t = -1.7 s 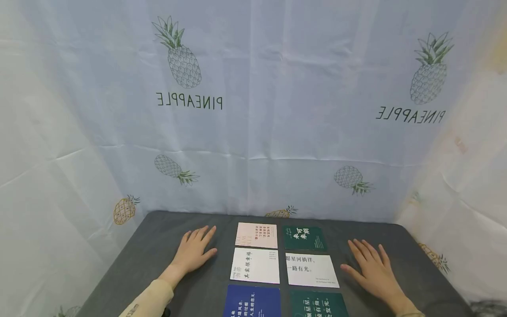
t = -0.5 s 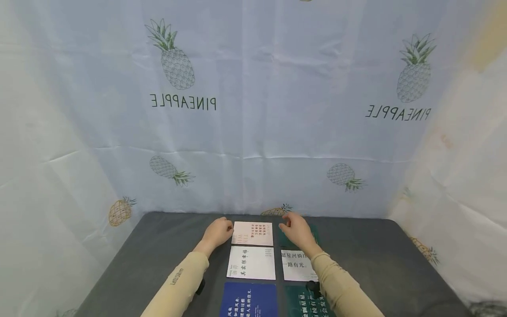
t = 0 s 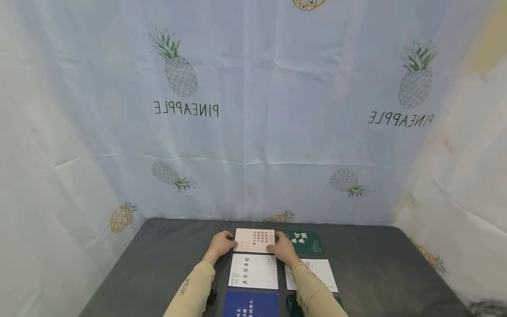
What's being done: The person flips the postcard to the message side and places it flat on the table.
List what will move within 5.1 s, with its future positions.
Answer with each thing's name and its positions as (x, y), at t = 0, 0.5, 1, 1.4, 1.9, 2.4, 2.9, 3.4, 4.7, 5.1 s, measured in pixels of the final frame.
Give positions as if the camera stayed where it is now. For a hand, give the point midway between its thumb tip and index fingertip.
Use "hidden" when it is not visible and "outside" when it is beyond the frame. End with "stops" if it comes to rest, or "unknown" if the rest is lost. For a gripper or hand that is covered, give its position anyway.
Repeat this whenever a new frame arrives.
pink postcard with red text: (254, 240) (254, 240) (252, 239) (251, 234) (257, 228) (256, 234) (254, 239) stops
left hand: (232, 242) (234, 242) (234, 236) (231, 231) (235, 227) (235, 237) (234, 242) (235, 241) (241, 236) (272, 238)
right hand: (273, 241) (273, 246) (270, 240) (273, 234) (276, 231) (274, 237) (274, 243) (274, 244) (278, 234) (307, 233)

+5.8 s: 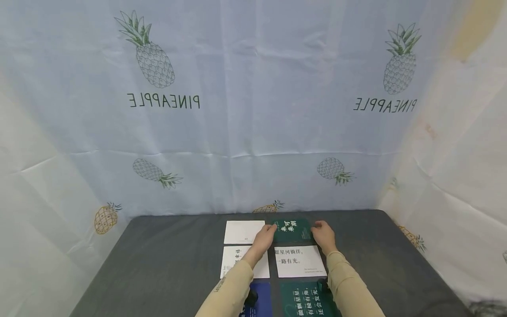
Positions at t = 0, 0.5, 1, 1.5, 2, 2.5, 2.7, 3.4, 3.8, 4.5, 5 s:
left hand: (274, 227) (272, 226) (268, 224) (271, 224) (269, 220) (272, 230) (272, 231) (273, 237) (279, 241) stops

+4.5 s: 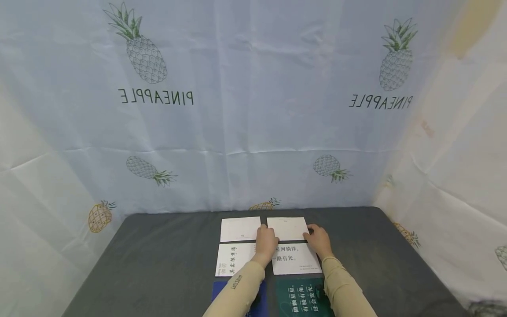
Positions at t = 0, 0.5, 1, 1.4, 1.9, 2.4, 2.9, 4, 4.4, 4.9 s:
white postcard with green calligraphy and stamp: (240, 259) (240, 259) (240, 259) (240, 259) (240, 259) (241, 260) (241, 260) (239, 248) (239, 245) (241, 242)
left hand: (275, 240) (274, 239) (267, 231) (251, 232) (233, 245) (217, 259) (217, 262) (213, 252) (213, 244) (215, 247)
right hand: (309, 233) (308, 234) (293, 225) (275, 229) (261, 244) (259, 257) (263, 257) (262, 249) (263, 242) (266, 241)

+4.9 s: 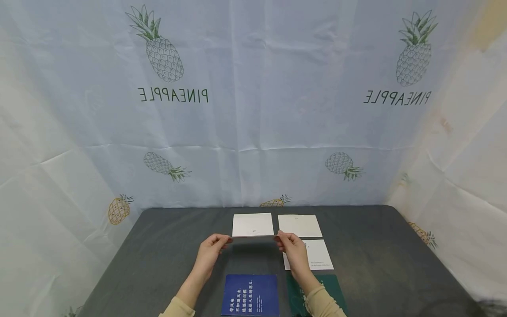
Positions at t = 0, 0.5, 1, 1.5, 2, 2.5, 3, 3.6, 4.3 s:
white postcard with green calligraphy and stamp: (253, 237) (253, 239) (252, 245) (253, 251) stops
left hand: (228, 241) (228, 245) (229, 252) (230, 259) (230, 261) (230, 262) (231, 257) (259, 248) (287, 261)
right hand: (278, 237) (276, 244) (274, 251) (274, 254) (274, 256) (274, 254) (273, 253) (278, 244) (323, 248)

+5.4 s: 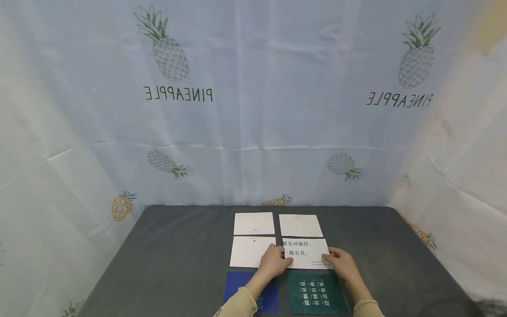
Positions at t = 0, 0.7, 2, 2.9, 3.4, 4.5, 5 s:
white postcard with two lines of black text: (307, 254) (310, 238) (309, 250) stops
left hand: (290, 264) (288, 237) (288, 257) (287, 258) (289, 258) (247, 260) (228, 283)
right hand: (329, 255) (340, 240) (332, 255) (330, 257) (332, 255) (296, 262) (280, 285)

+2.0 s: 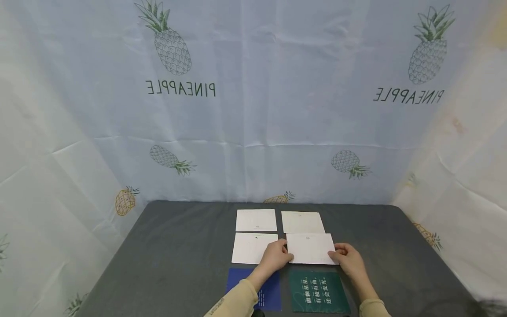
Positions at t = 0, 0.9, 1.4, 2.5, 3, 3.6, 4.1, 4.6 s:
blue postcard with white text: (257, 291) (257, 291) (257, 291) (257, 291) (251, 290) (251, 290) (251, 287) (256, 278)
left hand: (291, 255) (289, 256) (292, 256) (249, 257) (230, 280) (227, 288) (224, 284) (226, 276)
right hand: (335, 253) (333, 256) (335, 253) (299, 260) (282, 283) (283, 293) (281, 294) (284, 277)

